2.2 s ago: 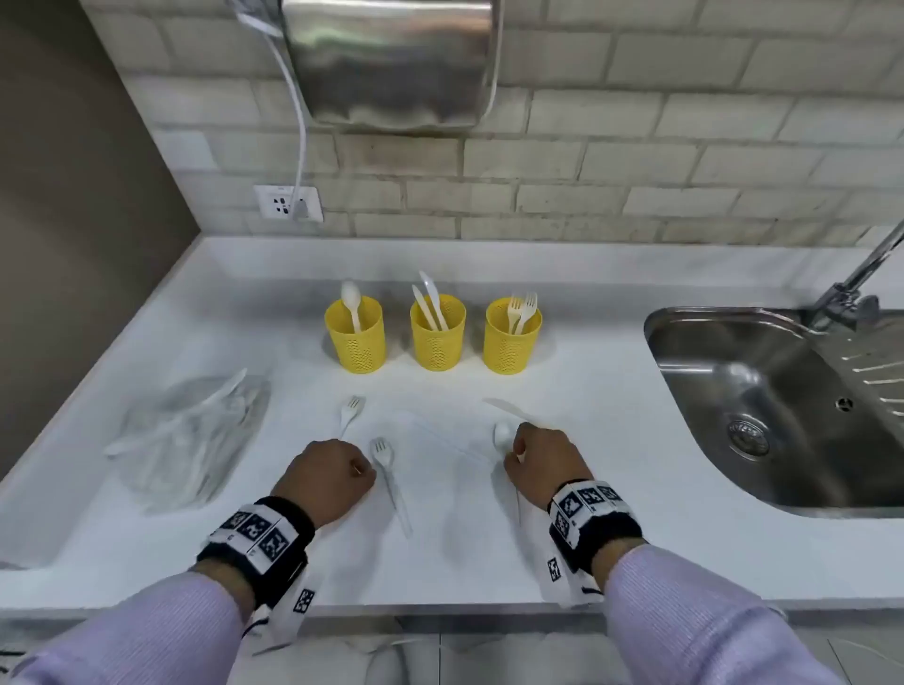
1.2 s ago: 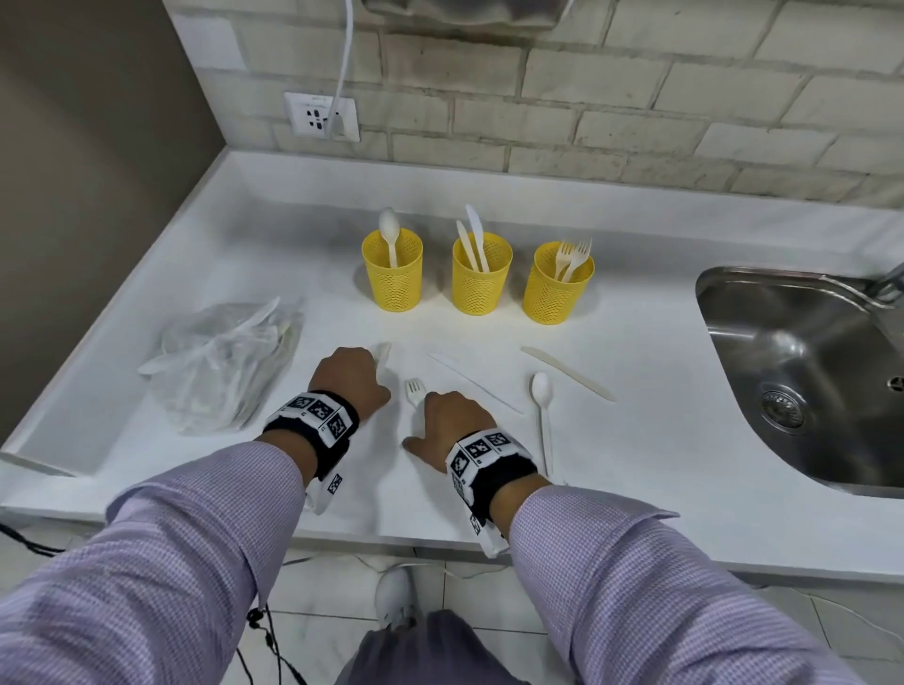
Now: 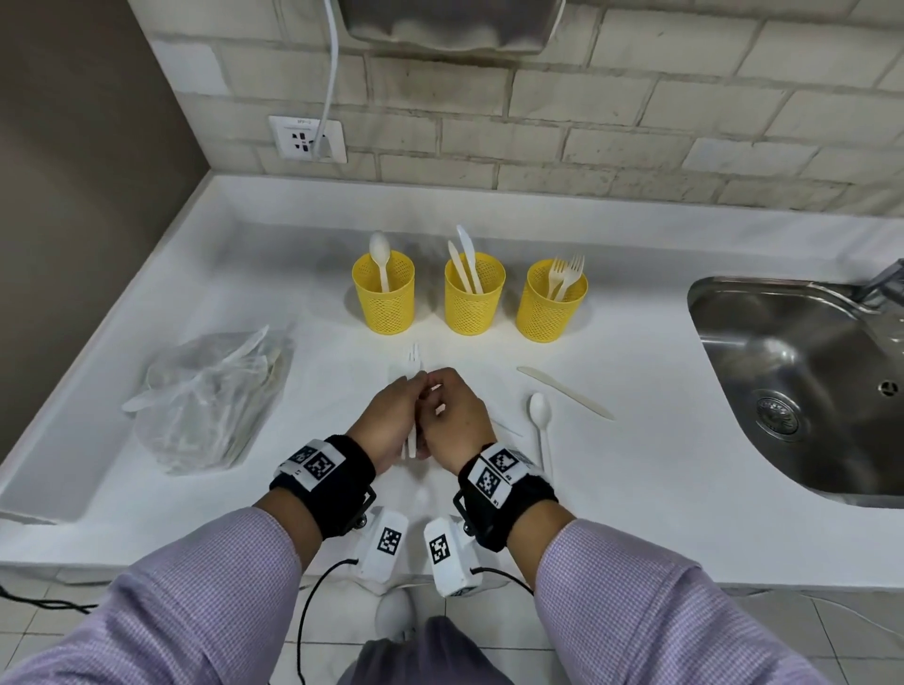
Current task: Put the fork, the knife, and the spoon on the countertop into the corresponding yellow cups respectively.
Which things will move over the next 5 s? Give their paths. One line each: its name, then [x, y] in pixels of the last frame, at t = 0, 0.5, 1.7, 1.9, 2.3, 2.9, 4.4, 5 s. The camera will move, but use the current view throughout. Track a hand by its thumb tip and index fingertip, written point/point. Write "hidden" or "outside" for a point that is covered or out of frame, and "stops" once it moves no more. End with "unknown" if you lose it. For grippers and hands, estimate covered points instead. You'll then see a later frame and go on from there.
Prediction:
white plastic fork: [414, 395] [421, 365] [471, 349] [472, 342] [501, 319] [495, 321] [333, 308] [318, 284]
white plastic fork: [414, 395] [418, 360] [491, 343] [494, 335] [534, 307] [527, 309] [338, 293] [314, 265]
white plastic knife: [504, 428] hidden hidden hidden [577, 358] [574, 344] [392, 303] [362, 272]
cream plastic knife: [565, 393] hidden [567, 358] [568, 345] [560, 345] [555, 348] [390, 308] [367, 284]
white plastic spoon: [544, 435] [544, 435] [544, 435] [544, 435] [544, 435] [544, 435] [411, 224] [381, 249]
left hand: [423, 373]/[438, 398] [438, 385]/[425, 391] [482, 398]/[459, 377] [488, 383]/[464, 372] [519, 359]/[503, 349] [523, 368]/[501, 347] [379, 353]/[352, 336] [371, 331]/[339, 314]
right hand: [425, 401]/[420, 389] [513, 378]/[510, 366] [576, 378]/[573, 375] [567, 368]/[576, 369] [538, 364]/[541, 361] [542, 360]/[540, 365] [420, 232]/[414, 234] [397, 259]/[384, 247]

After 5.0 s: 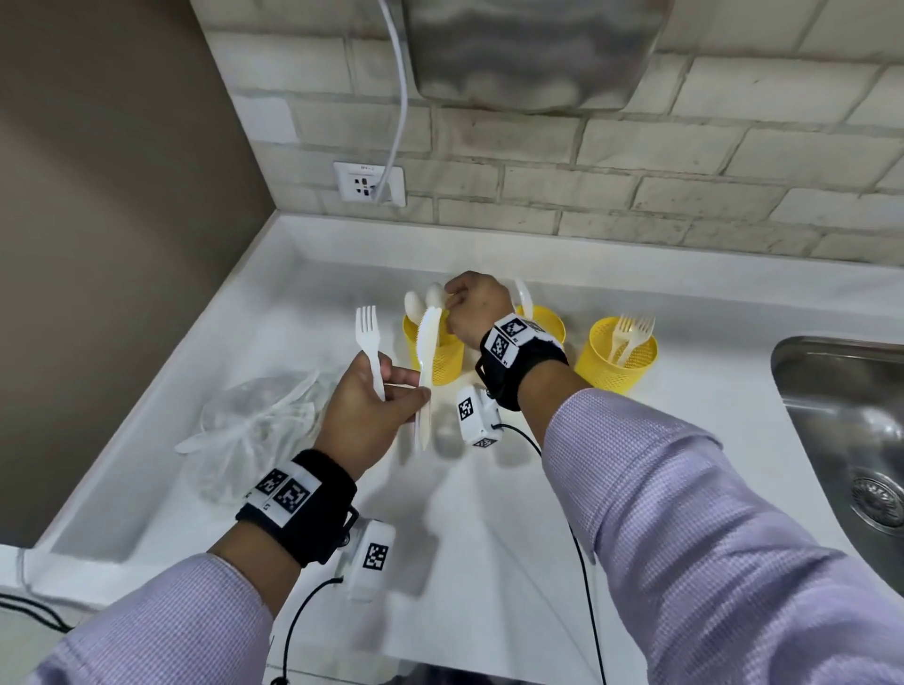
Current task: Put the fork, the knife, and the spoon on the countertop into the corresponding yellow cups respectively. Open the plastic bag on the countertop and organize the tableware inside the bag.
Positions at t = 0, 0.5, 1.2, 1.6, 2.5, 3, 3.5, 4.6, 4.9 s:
white plastic fork: [371, 350] [423, 330] [494, 337] [561, 324] [665, 328] hidden hidden hidden hidden
white plastic fork: [371, 350] [423, 330] [494, 337] [561, 324] [665, 328] hidden hidden hidden hidden
white plastic knife: [424, 374] [475, 359] [511, 423] [509, 420] [538, 277] hidden hidden hidden hidden
cream plastic knife: [425, 370] [478, 354] [517, 419] [515, 417] [540, 280] hidden hidden hidden hidden
left hand: [422, 395]/[390, 378] [481, 378]/[450, 357] [517, 391]/[522, 364] [526, 391]/[524, 349] [544, 292]/[537, 290] [546, 300]/[518, 261] [538, 355]/[551, 344] [535, 394]/[530, 360] [412, 481]/[404, 445]
right hand: [451, 313]/[439, 299] [474, 357]/[468, 362] [490, 340]/[489, 331] [573, 303]/[573, 309] [663, 321]/[668, 309] [639, 365]/[632, 351] [626, 374]/[614, 368] [613, 376]/[617, 341] [556, 433]/[558, 383]

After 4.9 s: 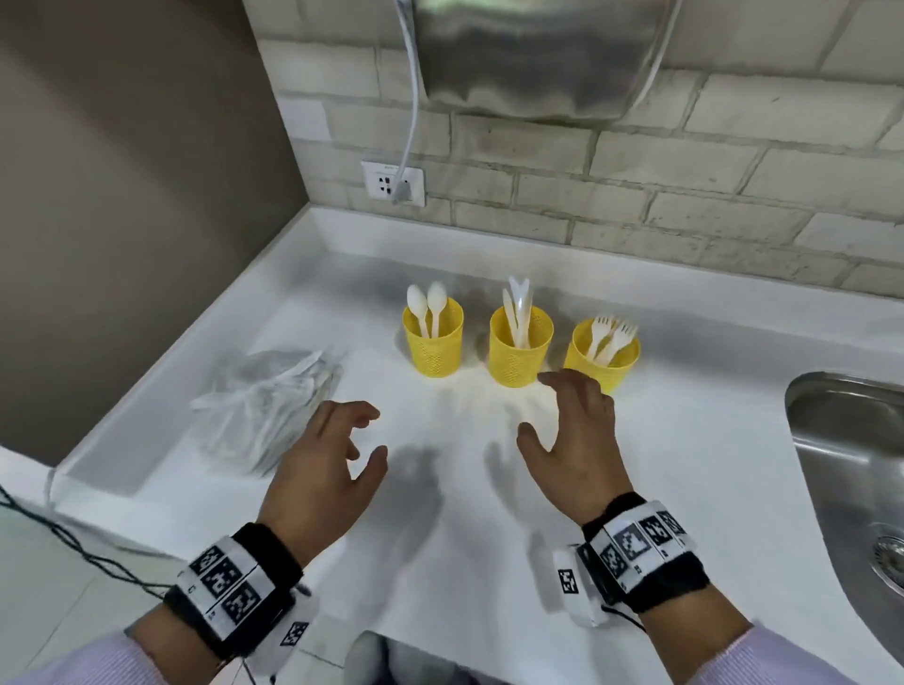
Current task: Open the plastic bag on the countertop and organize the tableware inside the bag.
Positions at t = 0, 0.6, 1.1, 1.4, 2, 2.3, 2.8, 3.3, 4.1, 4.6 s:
translucent plastic bag: [266, 407] [266, 407] [284, 421] [362, 446] [501, 472] [507, 467] [509, 466] [511, 486] [513, 490] [510, 475]
left hand: [381, 455]/[377, 419] [214, 436]/[186, 404] [275, 443]/[267, 404] [349, 471]/[339, 424] [495, 506]/[473, 445] [506, 520]/[491, 453] [501, 462]/[509, 424] [508, 465]/[507, 452] [500, 454]/[494, 439] [472, 381]/[462, 396]
right hand: [524, 427]/[538, 382] [276, 419]/[316, 366] [296, 435]/[324, 394] [372, 472]/[399, 420] [518, 497]/[534, 449] [528, 484]/[536, 443] [515, 487]/[533, 467] [533, 474]/[536, 478] [534, 488]/[543, 473] [578, 507]/[581, 513]

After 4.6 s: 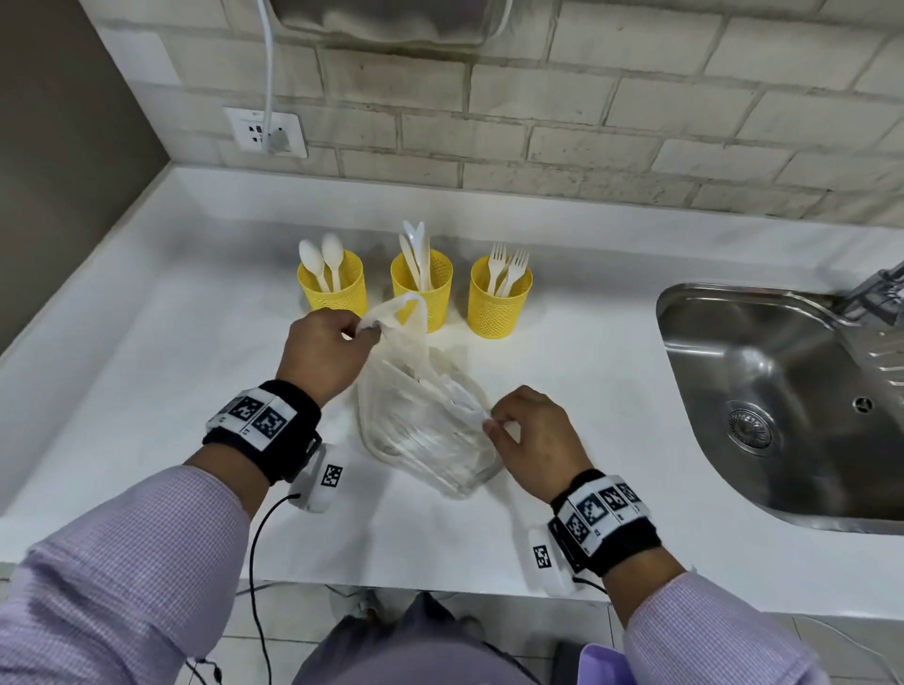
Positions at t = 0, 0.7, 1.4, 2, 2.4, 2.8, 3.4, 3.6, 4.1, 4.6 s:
translucent plastic bag: [424, 410] [432, 400] [429, 406] [433, 394] [442, 414] [441, 419] [436, 414] [438, 415] [437, 409] [438, 428]
bunch of white plastic cutlery: [431, 424] [430, 383] [425, 396] [434, 387] [452, 412] [447, 411] [442, 408] [449, 410] [440, 403] [444, 428]
left hand: [374, 326]/[367, 342] [376, 265]/[365, 294] [397, 287]/[392, 324] [357, 335]/[347, 333] [369, 364]/[372, 368] [383, 374]/[366, 395] [382, 360]/[428, 375] [391, 358]/[382, 378] [361, 430]/[370, 405] [378, 380]/[381, 397]
right hand: [488, 426]/[492, 431] [488, 382]/[490, 391] [481, 404]/[510, 395] [525, 382]/[508, 367] [529, 385]/[526, 389] [501, 399]/[519, 393] [521, 381]/[505, 388] [505, 379]/[513, 389] [514, 430]/[513, 414] [505, 407]/[512, 406]

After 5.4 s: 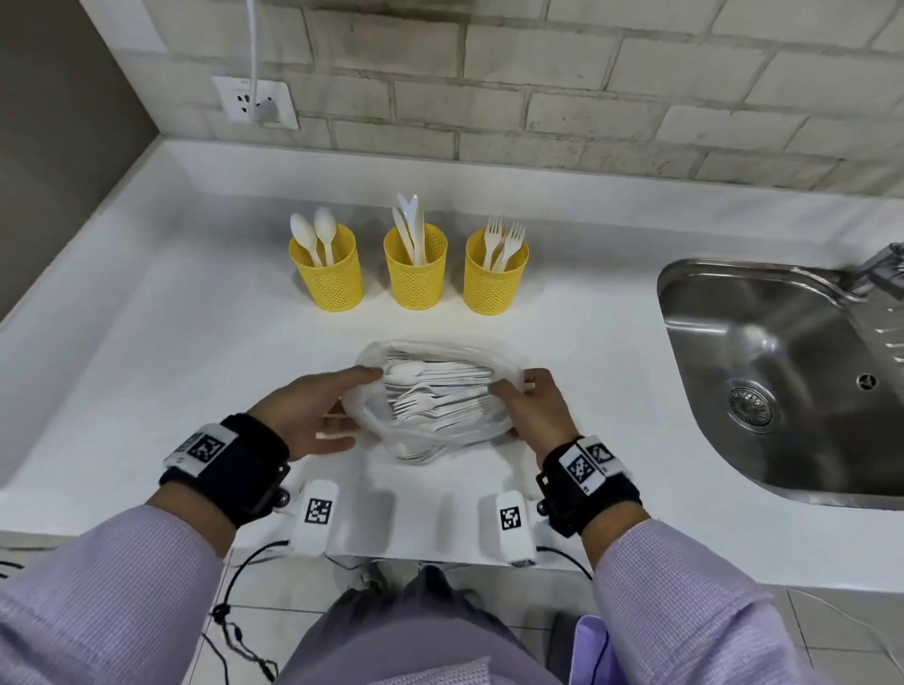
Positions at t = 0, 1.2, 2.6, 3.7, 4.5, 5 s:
left hand: [385, 376]/[375, 392] [356, 363]/[355, 370] [370, 408]/[375, 383] [372, 319]/[371, 312] [402, 409]/[378, 378] [425, 437]/[420, 415]
right hand: [488, 378]/[508, 381] [504, 377]/[511, 378] [494, 411]/[509, 404] [499, 368]/[499, 372] [473, 398]/[484, 383] [457, 410]/[453, 400]

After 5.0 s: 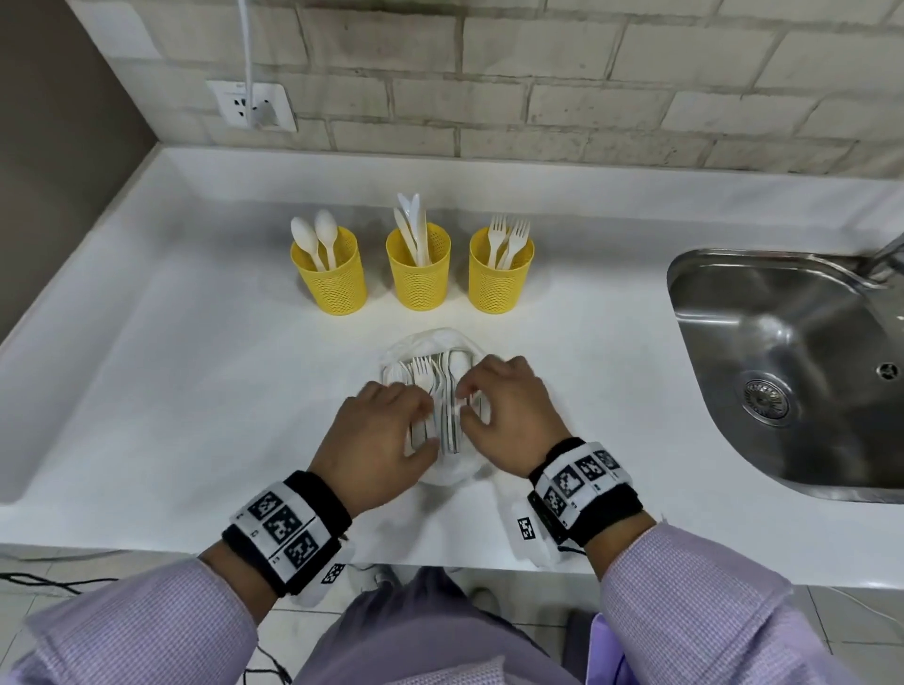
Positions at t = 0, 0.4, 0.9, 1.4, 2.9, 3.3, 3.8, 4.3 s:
left hand: [434, 442]/[428, 419] [410, 419]/[377, 449] [402, 417]/[380, 411] [405, 414]/[381, 413] [425, 415]/[401, 396] [433, 416]/[411, 384] [431, 419]/[430, 406] [444, 411]/[398, 386]
right hand: [466, 413]/[461, 403] [469, 427]/[486, 450] [443, 405]/[469, 418] [454, 409]/[470, 425] [454, 409]/[477, 420] [475, 410]/[480, 415] [452, 424]/[477, 424] [468, 400]/[477, 383]

